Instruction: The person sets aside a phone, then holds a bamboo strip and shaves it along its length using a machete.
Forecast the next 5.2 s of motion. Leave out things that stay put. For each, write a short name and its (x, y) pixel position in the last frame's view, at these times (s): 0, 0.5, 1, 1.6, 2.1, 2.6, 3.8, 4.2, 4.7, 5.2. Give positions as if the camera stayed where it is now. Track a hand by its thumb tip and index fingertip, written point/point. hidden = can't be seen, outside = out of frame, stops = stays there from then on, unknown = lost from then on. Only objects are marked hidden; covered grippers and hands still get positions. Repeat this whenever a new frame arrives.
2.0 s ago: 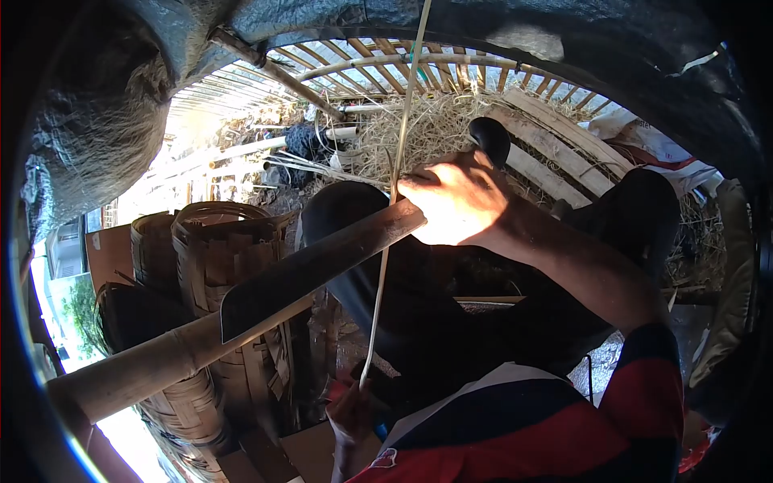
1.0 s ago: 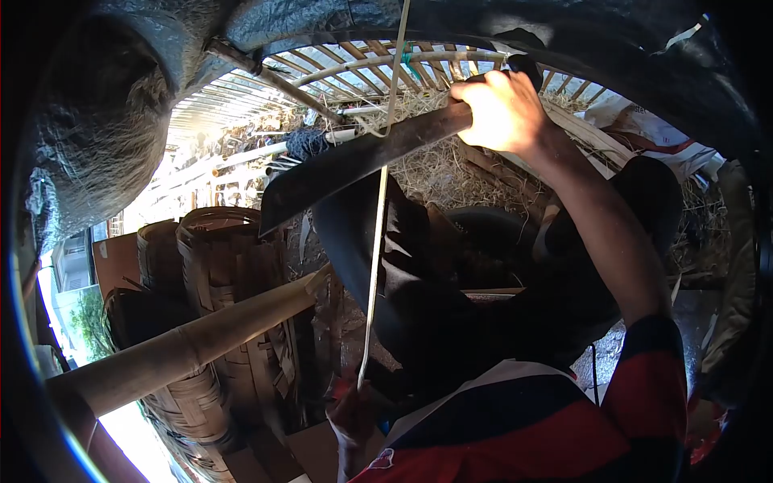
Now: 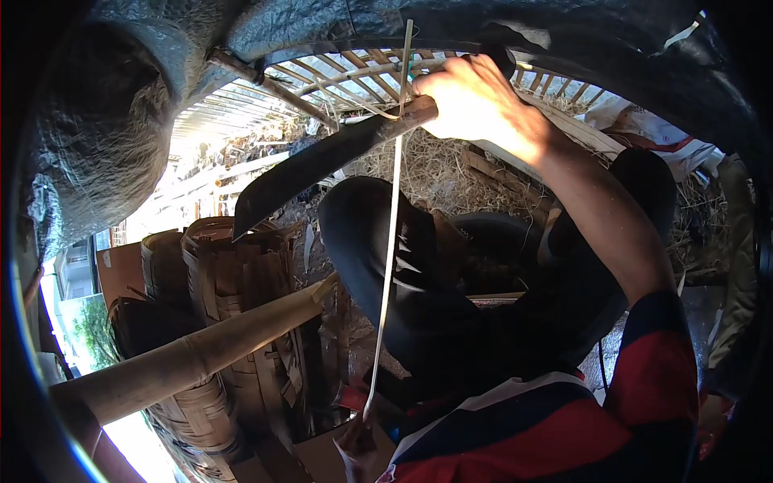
machete: (353, 141) (383, 91) (384, 87) (461, 8) (452, 10) outside (463, 6) (458, 5) (491, 5) (322, 137)
long thin bamboo strip: (394, 215) hidden hidden hidden (431, 238) hidden (431, 238) (424, 234) (338, 209) (352, 161)
right hand: (432, 113)/(430, 99) (454, 77)/(457, 63) (453, 77)/(457, 64) (465, 48)/(461, 56) (450, 65)/(459, 71) (474, 6)/(507, 31) (455, 63)/(480, 73) (453, 71)/(461, 79) (468, 53)/(489, 73) (418, 171)/(451, 173)

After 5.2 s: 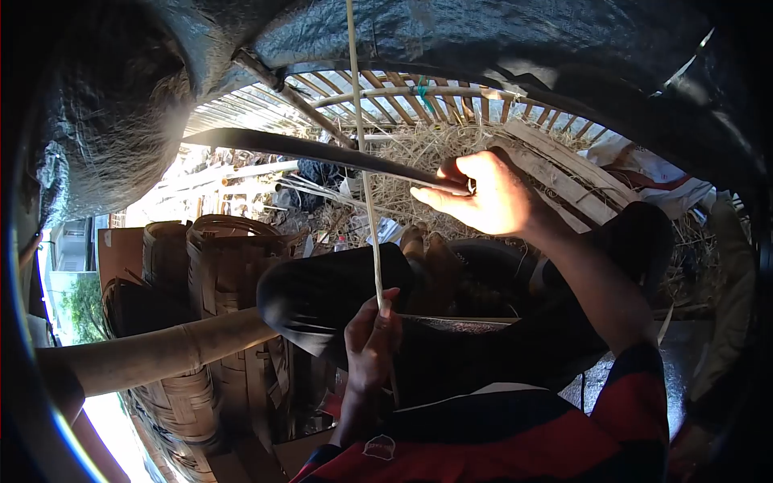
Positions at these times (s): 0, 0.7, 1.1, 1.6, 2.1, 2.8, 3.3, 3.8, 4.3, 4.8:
machete: (344, 157) (346, 251) (355, 288) (361, 258) (371, 241) (384, 178) (371, 174) (357, 183) (361, 184) (368, 148)
long thin bamboo strip: (366, 181) (370, 205) (384, 206) (382, 211) (383, 210) (383, 203) (383, 198) (387, 197) (390, 199) (399, 200)
left hand: (387, 306)/(396, 289) (387, 293)/(399, 285) (398, 296)/(406, 302) (397, 300)/(399, 284) (396, 298)/(398, 283) (396, 305)/(399, 292) (395, 309)/(394, 292) (395, 317)/(395, 300) (397, 322)/(400, 307) (403, 330)/(406, 315)
right hand: (426, 197)/(455, 201) (412, 256)/(417, 239) (413, 267)/(407, 247) (423, 239)/(419, 225) (436, 224)/(432, 207) (453, 176)/(447, 155) (443, 178)/(443, 167) (428, 186)/(426, 171) (428, 170)/(428, 159) (432, 164)/(434, 152)

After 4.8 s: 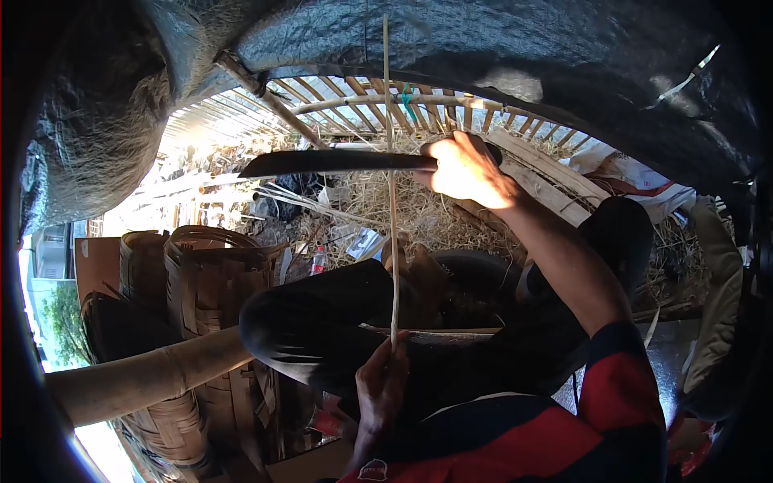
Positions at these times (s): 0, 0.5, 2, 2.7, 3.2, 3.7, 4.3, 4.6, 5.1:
machete: (360, 159) (369, 130) (337, 59) (351, 26) (362, 78) outside (385, 7) (384, 19) outside
long thin bamboo strip: (393, 215) (395, 212) (385, 138) (385, 164) hidden hidden hidden hidden hidden
left hand: (401, 350)/(402, 333) (401, 354)/(403, 338) (360, 354)/(361, 333) (357, 390)/(360, 376) unknown
right hand: (427, 177)/(428, 164) (431, 137)/(433, 129) (420, 69)/(432, 51) (420, 52)/(439, 40) (436, 68)/(444, 52) (456, 13)/(471, 7) (453, 19)/(470, 12) (451, 18)/(468, 10) (450, 23)/(458, 11)

